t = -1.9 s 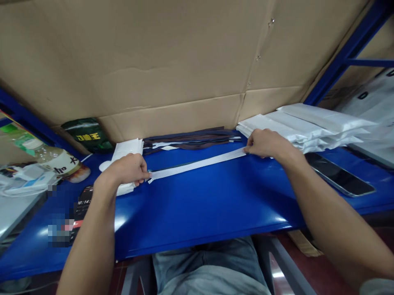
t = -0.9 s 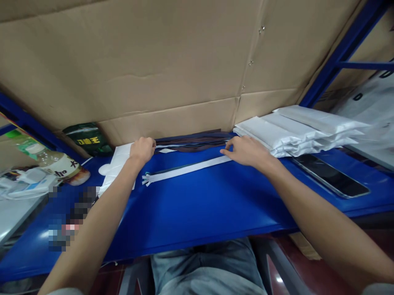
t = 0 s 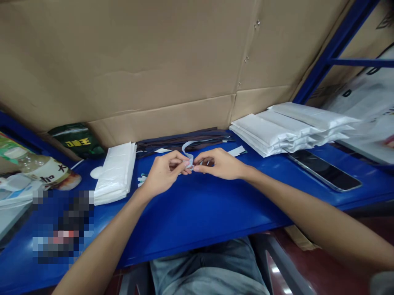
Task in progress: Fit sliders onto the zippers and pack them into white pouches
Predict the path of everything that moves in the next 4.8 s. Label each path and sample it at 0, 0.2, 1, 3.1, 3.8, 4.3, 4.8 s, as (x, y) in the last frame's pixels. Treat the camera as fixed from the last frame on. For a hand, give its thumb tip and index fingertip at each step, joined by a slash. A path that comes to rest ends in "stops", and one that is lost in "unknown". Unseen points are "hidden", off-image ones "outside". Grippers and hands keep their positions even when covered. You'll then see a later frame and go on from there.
white zipper: (187, 150) (186, 151) (178, 149) (191, 169) stops
brown zipper: hidden hidden hidden (186, 145) (184, 145) (187, 147) (192, 156)
left hand: (191, 162)/(188, 164) (195, 165)/(192, 167) (132, 145)/(131, 143) unknown
right hand: (195, 170)/(193, 169) (194, 168)/(195, 171) (224, 141)/(224, 144) unknown

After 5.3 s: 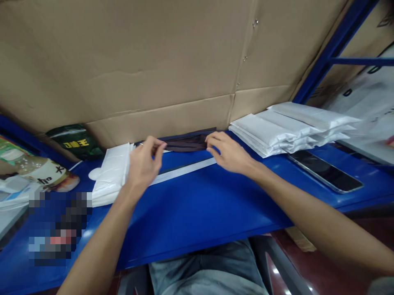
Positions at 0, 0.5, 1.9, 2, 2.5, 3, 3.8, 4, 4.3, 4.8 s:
brown zipper: (185, 146) (174, 150) (193, 166) (193, 166) (190, 170) stops
brown zipper: hidden hidden hidden hidden hidden (183, 142) (179, 143) (180, 144) (189, 153) (191, 156)
left hand: (163, 145)/(161, 147) (134, 143)/(128, 139) (142, 185)/(138, 191) (142, 186)/(137, 192) (139, 158)/(136, 158) (143, 147)/(140, 146) (133, 141)/(134, 141) (144, 140)/(145, 136) (187, 163)/(190, 160) (189, 167)/(194, 160)
right hand: (210, 148)/(207, 151) (211, 148)/(209, 152) (254, 147)/(248, 145) (250, 149)/(245, 147) (233, 139)/(243, 136) (226, 142)/(236, 140) (217, 149)/(224, 147) (211, 150)/(212, 150) (193, 164)/(190, 165) (193, 167)/(194, 166)

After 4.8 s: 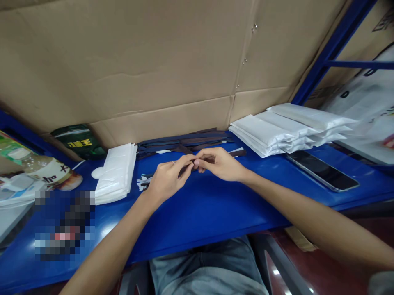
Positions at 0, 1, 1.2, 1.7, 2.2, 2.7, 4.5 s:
brown zipper: (192, 156) (189, 145) (175, 137) (182, 155) (186, 159) (194, 161) hidden
left hand: (190, 166)/(195, 159) (165, 147)/(165, 147) (126, 138)/(125, 138) (184, 161)/(178, 164) (181, 162)/(180, 165) (142, 181)/(136, 187) (190, 160)/(193, 156)
right hand: (195, 165)/(195, 165) (217, 143)/(213, 146) (230, 136)/(227, 138) (204, 157)/(204, 155) (202, 157)/(202, 155) (248, 141)/(248, 141) (201, 167)/(200, 165)

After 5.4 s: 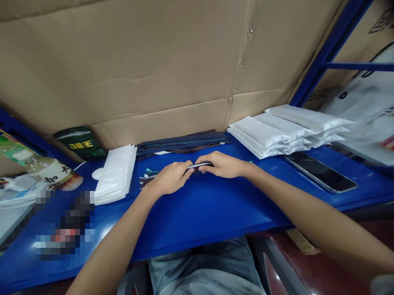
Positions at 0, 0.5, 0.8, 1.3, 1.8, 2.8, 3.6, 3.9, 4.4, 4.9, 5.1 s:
bundle of assorted zippers: (196, 166) (187, 152) (180, 157) (187, 162) (182, 156) (181, 161) (191, 170) (194, 172) (193, 176) (196, 178) (194, 166)
white padded pouch: (116, 170) (116, 170) (116, 170) (116, 170) (116, 170) (116, 172) (148, 153) (139, 165) (144, 175) (155, 180) (152, 178)
left hand: (194, 170)/(191, 176) (183, 150)/(193, 153) (170, 139)/(180, 149) (177, 143)/(180, 137) (144, 168)/(147, 160) (110, 191)/(111, 190) (165, 162)/(166, 162) (178, 172)/(178, 173) (174, 185)/(178, 161) (180, 183)/(182, 179) (176, 178)/(176, 170)
right hand: (200, 170)/(198, 172) (197, 164)/(192, 162) (186, 165)/(183, 172) (188, 157)/(184, 176) (186, 168)/(196, 178) (186, 173)/(195, 181) (202, 178)/(213, 182) (199, 179)/(211, 183) (203, 182)/(214, 185) (199, 186)/(198, 183) (204, 169)/(201, 165)

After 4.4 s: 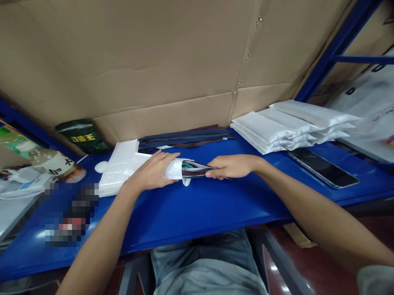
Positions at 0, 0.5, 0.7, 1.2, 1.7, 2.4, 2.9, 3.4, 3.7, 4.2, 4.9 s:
bundle of assorted zippers: (196, 170) (199, 171) (197, 160) (194, 172) hidden hidden hidden hidden hidden hidden hidden
white padded pouch: (148, 167) (159, 173) (156, 171) (161, 175) (159, 178) (165, 177) (177, 170) (176, 169) (174, 170) (174, 171) (177, 168)
left hand: (176, 179)/(181, 155) (182, 177)/(184, 173) (178, 171)/(178, 164) (189, 179)/(186, 159) (193, 179)/(186, 171) (185, 167)/(183, 167) (200, 180)/(202, 159) (139, 184)/(139, 170) (124, 188)/(137, 178) (133, 192)/(137, 189) (178, 180)/(183, 167)
right hand: (206, 175)/(216, 179) (202, 180)/(201, 177) (207, 163)/(204, 158) (196, 173)/(193, 168) (191, 179)/(197, 183) (196, 170)/(202, 170) (199, 153)/(201, 158) (202, 162)/(196, 163) (202, 169)/(199, 170) (205, 179)/(201, 172) (207, 173)/(200, 171)

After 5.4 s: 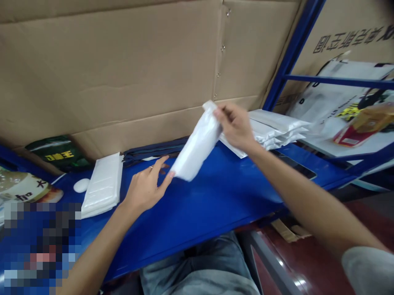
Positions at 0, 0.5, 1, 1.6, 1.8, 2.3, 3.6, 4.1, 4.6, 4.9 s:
white padded pouch: (198, 143) (237, 129) (251, 123) (249, 127) stops
navy zipper: hidden hidden hidden hidden (165, 151) (168, 151) (166, 159) (152, 161) (160, 171) (162, 171)
left hand: (172, 174)/(169, 158) (172, 177)/(173, 175) (174, 182)/(174, 180) (142, 176)/(138, 168) (121, 188)/(117, 179) (130, 161)/(131, 158) (153, 163)/(153, 163) (103, 157)/(101, 157) (174, 178)/(170, 180) (167, 175)/(166, 179)

